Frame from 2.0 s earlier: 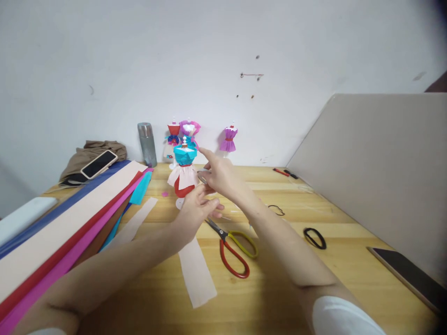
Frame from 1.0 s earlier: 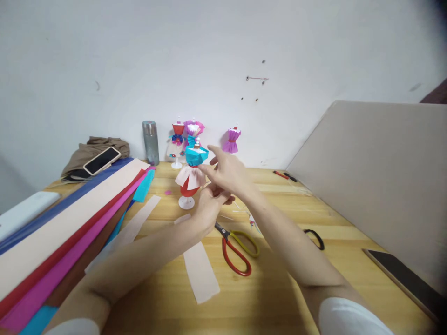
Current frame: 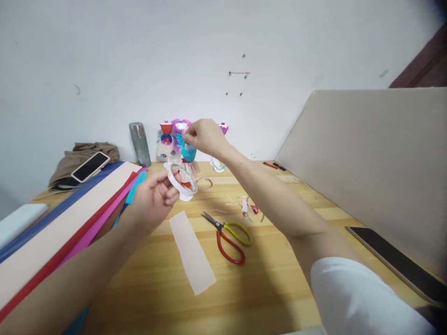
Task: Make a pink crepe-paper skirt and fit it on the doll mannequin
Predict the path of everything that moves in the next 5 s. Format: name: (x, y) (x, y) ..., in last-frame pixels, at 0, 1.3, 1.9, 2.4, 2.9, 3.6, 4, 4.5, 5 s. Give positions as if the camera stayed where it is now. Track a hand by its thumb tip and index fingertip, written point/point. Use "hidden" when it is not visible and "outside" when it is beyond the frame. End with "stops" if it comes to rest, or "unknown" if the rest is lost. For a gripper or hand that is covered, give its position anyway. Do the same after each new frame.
white tape roll: (182, 178) (153, 160) stops
scissors with red and yellow handles: (226, 234) (226, 234) (227, 231) (197, 199) (183, 176) stops
left hand: (170, 172)/(175, 172) (140, 148)/(144, 147) (143, 150)/(147, 149) (140, 149)/(146, 150) (143, 151)/(150, 152) stops
right hand: (186, 136)/(189, 143) (207, 173)/(205, 169) (237, 238)/(215, 221) (196, 183)/(185, 200) (183, 156)/(172, 174) (182, 150)/(172, 171) (181, 154)/(173, 172) stops

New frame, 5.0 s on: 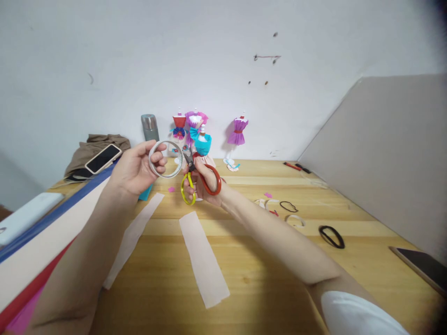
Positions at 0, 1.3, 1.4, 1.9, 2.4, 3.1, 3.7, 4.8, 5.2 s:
pleated pink crepe-paper skirt: (206, 162) (206, 162) (206, 162) (206, 162) (206, 162) (206, 162) (206, 162) (194, 167) (194, 167)
white tape roll: (166, 159) (147, 147) (146, 150) (164, 169) (164, 176) stops
scissors with red and yellow handles: (196, 176) (196, 182) (196, 183) (197, 184) (198, 186) (233, 227) (242, 239) stops
left hand: (154, 145)/(162, 146) (143, 132)/(145, 144) (145, 142)/(147, 153) (168, 169)/(166, 175) (171, 171)/(169, 176) (166, 141)/(170, 150) (181, 142)/(186, 147) (182, 150)/(185, 151) (190, 154)/(193, 151)
right hand: (195, 153)/(187, 171) (189, 164)/(182, 180) (189, 165)/(183, 181) (187, 167)/(180, 182) (189, 169)/(180, 186) (231, 237)/(221, 230) (230, 212)/(229, 214) (194, 127)/(194, 131) (217, 140)/(215, 139)

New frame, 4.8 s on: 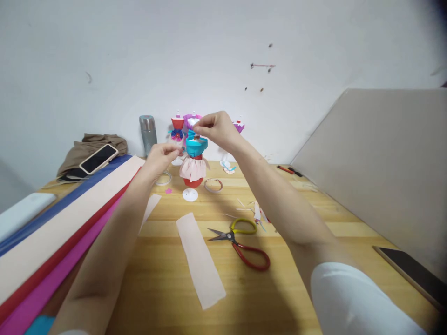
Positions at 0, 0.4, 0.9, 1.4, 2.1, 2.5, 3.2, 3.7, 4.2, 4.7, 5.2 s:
left hand: (181, 152)/(183, 152) (189, 155)/(192, 153) (193, 155)/(196, 152) (192, 153)/(196, 151) (191, 156)/(191, 155) (194, 162)/(197, 164) (195, 161)/(198, 161) (194, 161)/(202, 153) (192, 163)/(202, 153) (185, 158)/(180, 165) (193, 157)/(193, 151)
right hand: (193, 130)/(194, 133) (215, 143)/(213, 142) (204, 165)/(202, 160) (202, 167)/(202, 160) (208, 164)/(203, 164) (206, 162)/(203, 161) (206, 158)/(207, 159) (203, 160)/(205, 164) stops

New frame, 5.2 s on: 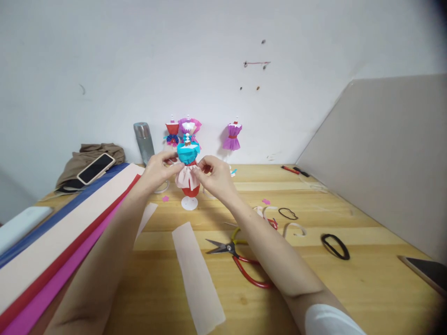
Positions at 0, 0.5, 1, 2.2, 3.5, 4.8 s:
left hand: (185, 164)/(186, 158) (196, 162)/(192, 160) (194, 159)/(193, 157) (191, 165)/(193, 159) (187, 170)/(190, 158) (190, 170)/(188, 167)

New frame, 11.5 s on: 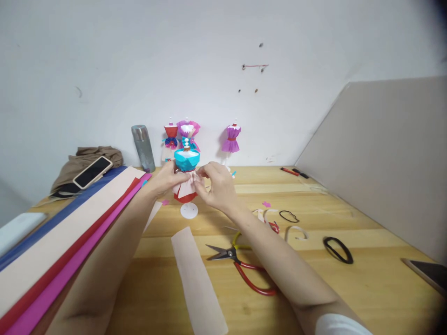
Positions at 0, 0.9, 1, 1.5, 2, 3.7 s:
left hand: (192, 175)/(191, 170) (198, 178)/(194, 168) stops
right hand: (198, 180)/(200, 180) (201, 179)/(202, 182) (201, 179)/(202, 183) (201, 178)/(203, 181) (200, 176)/(204, 181) (199, 187)/(200, 191)

